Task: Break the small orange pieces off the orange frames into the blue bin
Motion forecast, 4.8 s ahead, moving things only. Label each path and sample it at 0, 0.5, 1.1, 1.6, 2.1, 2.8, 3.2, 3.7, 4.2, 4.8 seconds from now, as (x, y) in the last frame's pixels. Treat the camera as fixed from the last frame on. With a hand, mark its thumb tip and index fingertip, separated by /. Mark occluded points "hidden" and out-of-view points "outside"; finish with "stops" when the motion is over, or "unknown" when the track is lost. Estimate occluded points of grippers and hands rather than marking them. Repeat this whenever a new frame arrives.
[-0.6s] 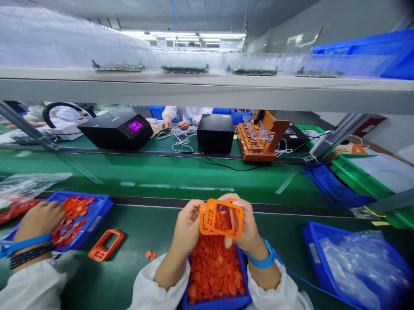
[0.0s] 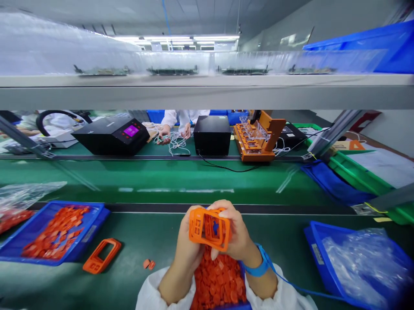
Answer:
stack of orange plastic frames: (210, 228) (210, 227) (205, 228) (209, 225) (212, 223) (221, 205) (218, 220) (212, 235) (220, 224) (214, 217)
left hand: (208, 219)/(203, 218) (205, 221)/(201, 214) (207, 215)/(206, 209) (210, 218)/(206, 212) (207, 212)/(204, 210) (200, 201)/(203, 202) (193, 201)/(196, 203) (192, 202)/(193, 204) (207, 237)/(190, 194) (202, 238)/(188, 200)
right hand: (211, 267)/(220, 217) (211, 267)/(221, 213) (204, 268)/(214, 214) (210, 264)/(221, 212) (215, 257)/(228, 207) (223, 224)/(230, 191) (232, 248)/(219, 205) (233, 274)/(207, 225) (251, 255)/(222, 211) (237, 246)/(223, 201)

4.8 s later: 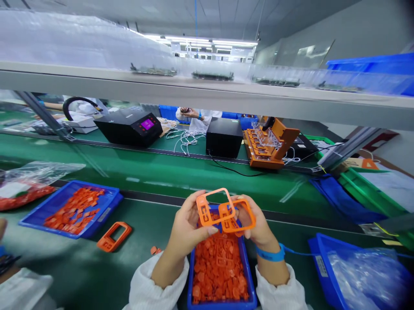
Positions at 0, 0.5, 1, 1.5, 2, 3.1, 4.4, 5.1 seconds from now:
stack of orange plastic frames: (228, 213) (228, 213) (227, 213) (257, 202) (260, 201) (230, 221) (262, 199) (226, 212)
left hand: (217, 229)/(205, 193) (227, 234)/(217, 197) (226, 232)/(221, 200) (208, 233)/(212, 226) (211, 230)/(215, 231) (227, 214)/(221, 212) (228, 233)/(217, 198) (225, 233)/(216, 197)
right hand: (249, 241)/(235, 200) (234, 238)/(233, 197) (231, 235)/(227, 193) (270, 213)/(259, 184) (275, 214)/(259, 184) (234, 250)/(235, 204) (271, 214)/(268, 188) (233, 230)/(230, 195)

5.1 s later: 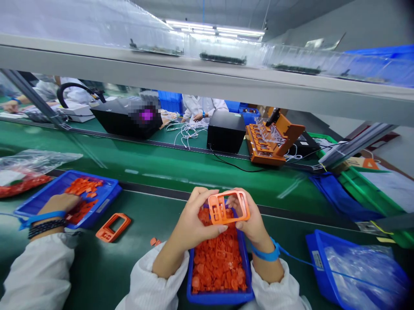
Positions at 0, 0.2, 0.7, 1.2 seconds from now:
stack of orange plastic frames: (229, 207) (229, 208) (228, 208) (239, 208)
left hand: (227, 227)/(219, 192) (227, 229)/(222, 194) (223, 224)/(222, 195) (238, 244)/(233, 200)
right hand: (235, 225)/(233, 189) (233, 230)/(231, 191) (235, 232)/(229, 189) (238, 226)/(240, 194)

